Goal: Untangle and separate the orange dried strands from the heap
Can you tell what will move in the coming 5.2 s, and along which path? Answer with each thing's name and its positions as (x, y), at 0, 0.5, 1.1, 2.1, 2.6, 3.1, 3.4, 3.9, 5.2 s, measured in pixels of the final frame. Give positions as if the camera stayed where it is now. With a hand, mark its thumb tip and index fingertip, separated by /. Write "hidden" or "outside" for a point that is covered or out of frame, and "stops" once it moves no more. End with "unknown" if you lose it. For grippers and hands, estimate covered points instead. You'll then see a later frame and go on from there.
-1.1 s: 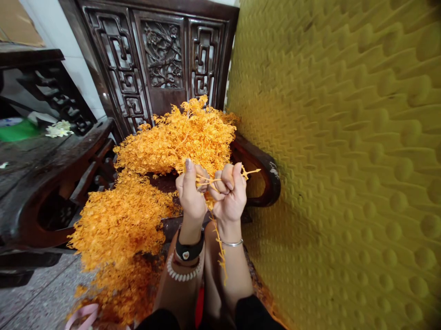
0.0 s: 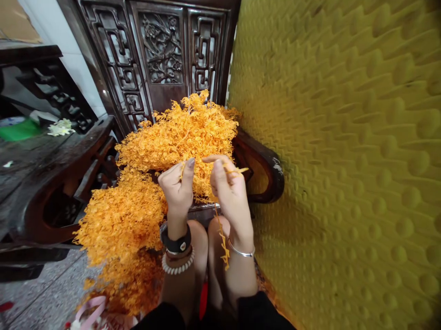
thin orange dried stem with sparse leaves: (219, 183) (208, 186) (208, 178) (251, 177) (250, 186) (258, 191) (244, 154) (220, 176) (224, 182)
left hand: (193, 160)/(185, 187) (184, 154)/(188, 183) (120, 158)/(134, 162) (101, 197)/(99, 188) (139, 210)/(158, 205) (229, 168)/(236, 169) (238, 134)/(240, 141) (218, 151)/(223, 144) (174, 154)/(196, 162)
right hand: (211, 163)/(207, 175) (203, 179)/(215, 198) (233, 151)/(201, 154) (295, 160)/(287, 138) (299, 171)/(304, 157) (343, 169)/(315, 186) (408, 183)/(333, 160) (219, 188)/(224, 190) (258, 153)/(250, 162)

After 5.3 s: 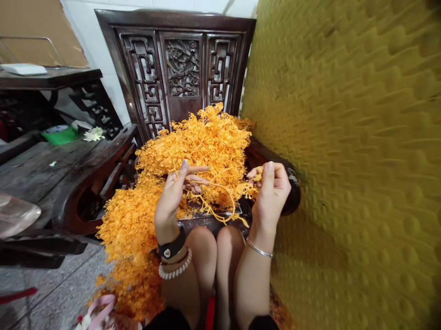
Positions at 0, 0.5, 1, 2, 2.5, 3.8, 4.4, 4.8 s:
thin orange dried stem with sparse leaves: (236, 191) (248, 193) (244, 194) (239, 182) (252, 181) (251, 187) (251, 186) (258, 188)
left hand: (188, 161)/(210, 169) (194, 184)/(186, 172) (101, 225)/(155, 194) (240, 180)/(236, 170) (225, 168)/(239, 171) (234, 168)/(230, 189) (223, 163)/(234, 162) (220, 170)/(224, 155)
right hand: (270, 163)/(261, 173) (271, 163)/(264, 176) (253, 166)/(252, 177) (266, 167)/(258, 161) (256, 167)/(247, 170) (280, 176)/(265, 203) (279, 172)/(267, 203) (271, 167)/(266, 197)

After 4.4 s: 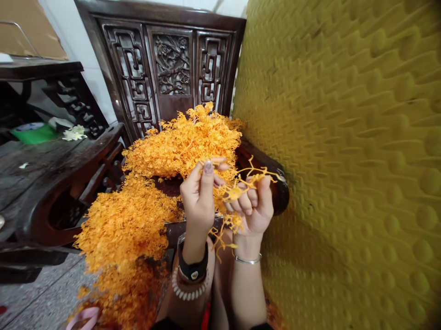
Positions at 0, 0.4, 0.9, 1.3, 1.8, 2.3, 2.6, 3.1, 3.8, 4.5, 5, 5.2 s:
thin orange dried stem with sparse leaves: (238, 188) (245, 189) (248, 186) (249, 191) (269, 199) (249, 202) (238, 210) (249, 226) (246, 195) (247, 192) (242, 189) (243, 192)
left hand: (209, 163)/(221, 163) (207, 170)/(211, 155) (237, 171)/(232, 187) (234, 166)/(228, 184) (206, 163)/(225, 174) (246, 182)/(231, 188) (233, 179)/(224, 202) (184, 166)/(188, 207) (219, 175)/(234, 189) (218, 183)/(223, 193) (236, 186)/(228, 199) (233, 189)/(231, 204)
right hand: (266, 173)/(255, 205) (258, 167)/(254, 199) (248, 168)/(248, 194) (266, 174)/(257, 203) (296, 182)/(279, 209) (228, 184)/(233, 192) (252, 176)/(253, 203) (288, 189)/(280, 210) (297, 184)/(244, 163) (309, 193)/(258, 151) (283, 185)/(271, 189) (252, 191)/(245, 173)

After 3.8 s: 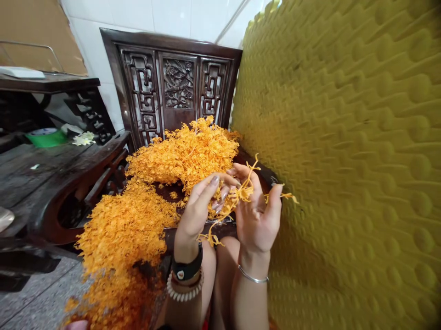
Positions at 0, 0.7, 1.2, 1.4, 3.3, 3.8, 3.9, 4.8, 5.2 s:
thin orange dried stem with sparse leaves: (241, 192) (241, 190) (238, 188) (238, 190) (295, 258) (281, 219) (282, 217) (274, 219) (267, 211)
small tuft of orange dried leaves: hidden hidden hidden hidden (157, 194) (213, 202) (226, 206) (229, 221) (156, 193)
left hand: (219, 176)/(231, 188) (217, 184)/(222, 192) (232, 186)/(226, 198) (230, 189)/(229, 202) (159, 194)/(198, 210) (214, 192)/(240, 189) (227, 197)/(251, 179) (247, 227)/(243, 178) (158, 193)/(167, 184)
right hand: (282, 184)/(239, 166) (290, 190)/(250, 156) (271, 184)/(260, 186) (245, 189)/(240, 174) (353, 218)/(379, 245) (338, 206)/(328, 203) (334, 204)/(322, 197) (258, 202)/(250, 212) (281, 181)/(263, 201)

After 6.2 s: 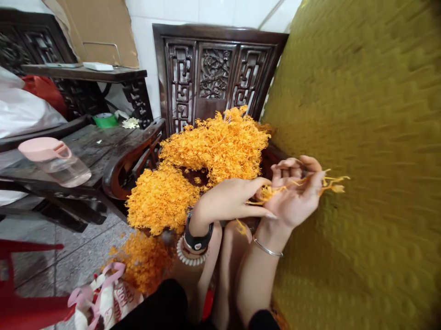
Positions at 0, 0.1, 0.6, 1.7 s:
thin orange dried stem with sparse leaves: (286, 187) (293, 191) (280, 184) (260, 190)
left hand: (278, 214)/(278, 192) (281, 193)/(282, 193) unknown
right hand: (324, 169)/(303, 160) (324, 166)/(292, 160) (270, 180)/(271, 193) (263, 164)/(266, 186)

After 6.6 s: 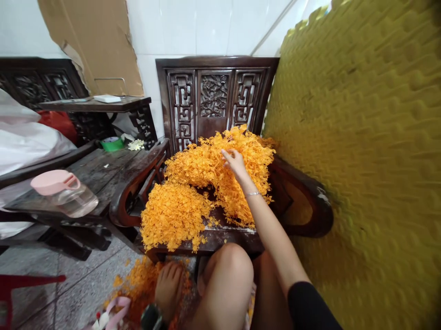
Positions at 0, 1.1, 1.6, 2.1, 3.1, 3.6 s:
leafy orange dried branch: hidden (353, 175) (437, 187) (268, 163) (289, 192) (298, 201)
left hand: (198, 260)/(198, 252) (257, 182)/(237, 161) unknown
right hand: (222, 151)/(223, 152) outside/(412, 182) outside (280, 164)/(276, 177) (298, 172)/(308, 192) (300, 183)/(314, 205)

